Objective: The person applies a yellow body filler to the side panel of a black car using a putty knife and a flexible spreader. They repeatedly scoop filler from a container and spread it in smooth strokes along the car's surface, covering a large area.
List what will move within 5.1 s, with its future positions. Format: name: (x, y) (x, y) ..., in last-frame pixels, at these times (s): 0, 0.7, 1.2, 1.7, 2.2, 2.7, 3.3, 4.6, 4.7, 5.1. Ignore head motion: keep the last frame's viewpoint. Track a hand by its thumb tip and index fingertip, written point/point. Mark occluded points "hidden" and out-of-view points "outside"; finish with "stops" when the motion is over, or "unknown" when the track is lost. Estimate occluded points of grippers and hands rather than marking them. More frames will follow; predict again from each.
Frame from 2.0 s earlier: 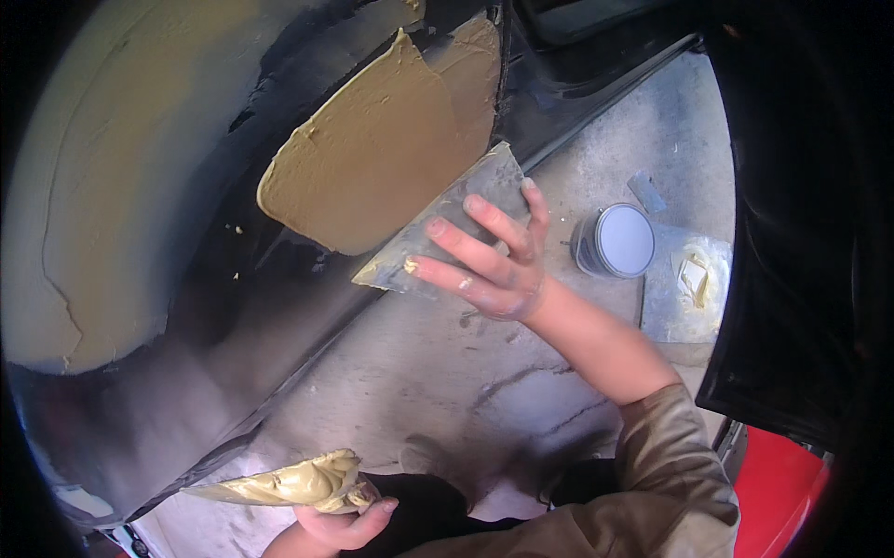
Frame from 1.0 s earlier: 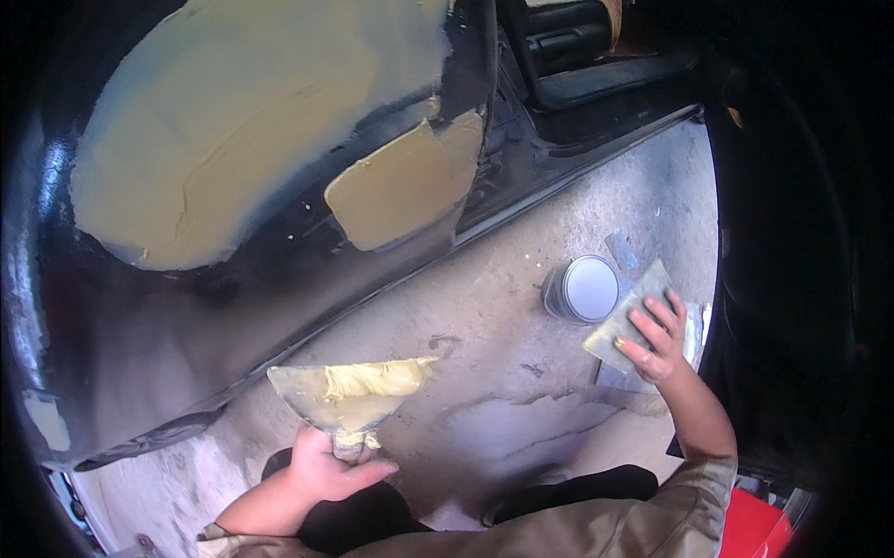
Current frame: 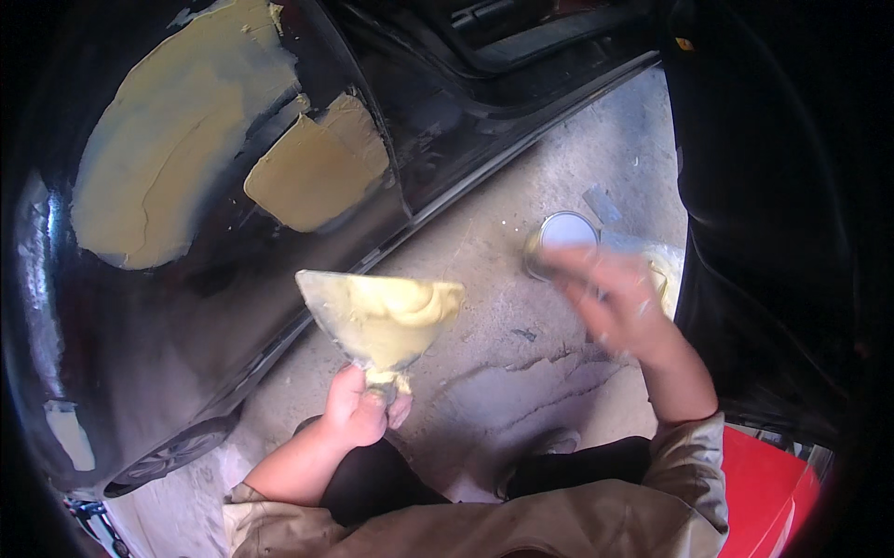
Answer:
flat gray flexible spreader: (548, 261) (467, 326) (365, 151) (376, 158) (401, 193) (450, 256) (368, 199) (379, 212) (382, 215) (437, 247)
putty knife with yellow filler: (380, 318) (393, 297) (286, 362) (261, 381) (247, 395) (317, 376) (266, 396) (258, 393) (261, 393) (306, 374)
left hand: (374, 396)/(411, 372) (379, 384)/(411, 372) (275, 433)/(338, 407) (263, 453)/(315, 410) (248, 462)/(302, 413) (289, 425)/(341, 408) (267, 462)/(310, 403) (257, 451)/(304, 406) (262, 449)/(309, 409) (281, 429)/(341, 400)
right hand: (560, 300)/(524, 267) (492, 377)/(455, 347) (368, 206)/(338, 193) (377, 196)/(353, 187) (390, 223)/(376, 215) (438, 288)/(417, 264) (369, 247)/(340, 235) (365, 246)/(347, 238) (368, 248)/(353, 240) (434, 285)/(409, 267)

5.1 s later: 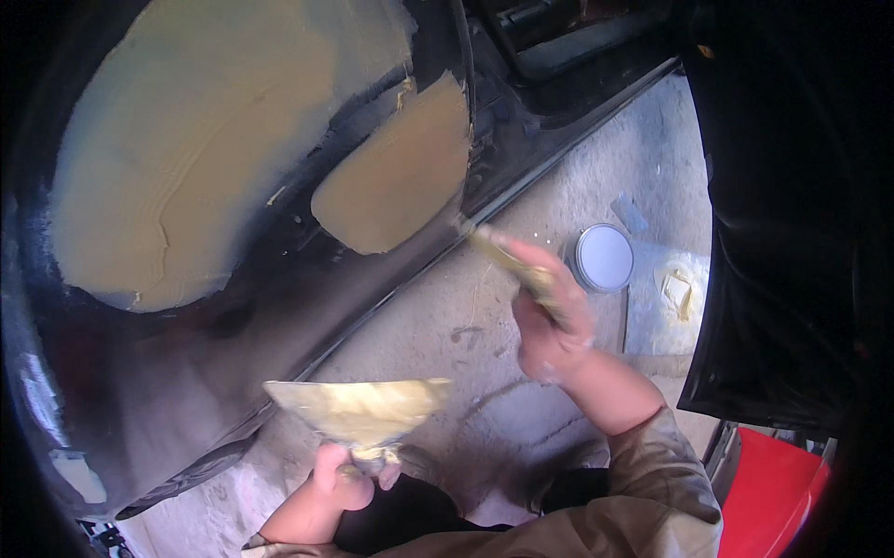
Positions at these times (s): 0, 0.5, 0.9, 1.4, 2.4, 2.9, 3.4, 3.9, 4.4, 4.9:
flat gray flexible spreader: (517, 271) (469, 377) (506, 344) (513, 246) hidden hidden (30, 231) (57, 275) (67, 382) (92, 421)
putty knife with yellow filler: (360, 412) (342, 431) (418, 427) (452, 395) hidden hidden hidden hidden hidden hidden
left hand: (341, 478)/(396, 435) (353, 503)/(401, 435) (383, 486)/(420, 447) (445, 472)/(425, 427) outside unknown
right hand: (510, 311)/(489, 293) (517, 388)/(469, 394) (542, 365)/(506, 335) (528, 245)/(488, 212) unknown

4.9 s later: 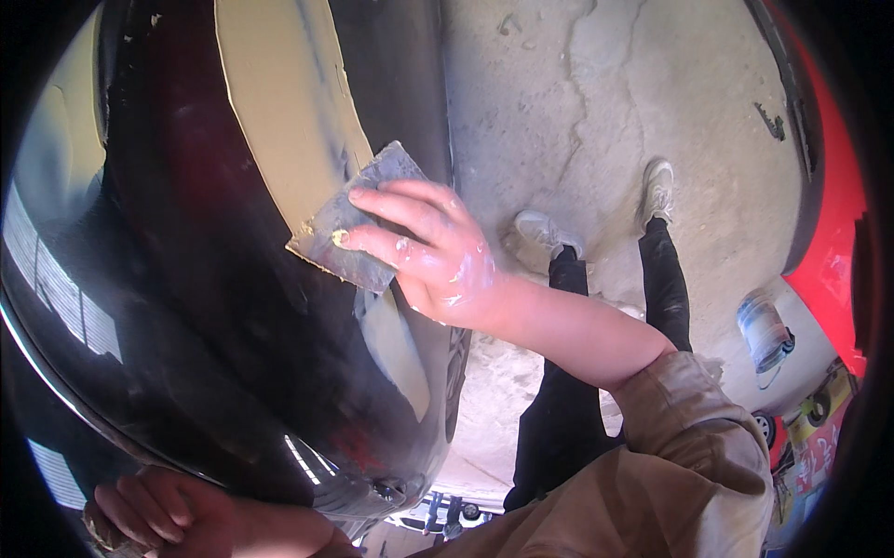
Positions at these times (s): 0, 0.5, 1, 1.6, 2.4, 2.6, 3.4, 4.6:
flat gray flexible spreader: (359, 219) (400, 269) outside outside (278, 63) (299, 120) (401, 212) outside
putty knife with yellow filler: (101, 537) hidden (318, 401) hidden hidden hidden hidden hidden
right hand: (401, 249)/(350, 237) (446, 286)/(397, 278) outside outside (375, 92)/(259, 62) (377, 147)/(276, 133) (437, 240)/(386, 251) (389, 6)/outside

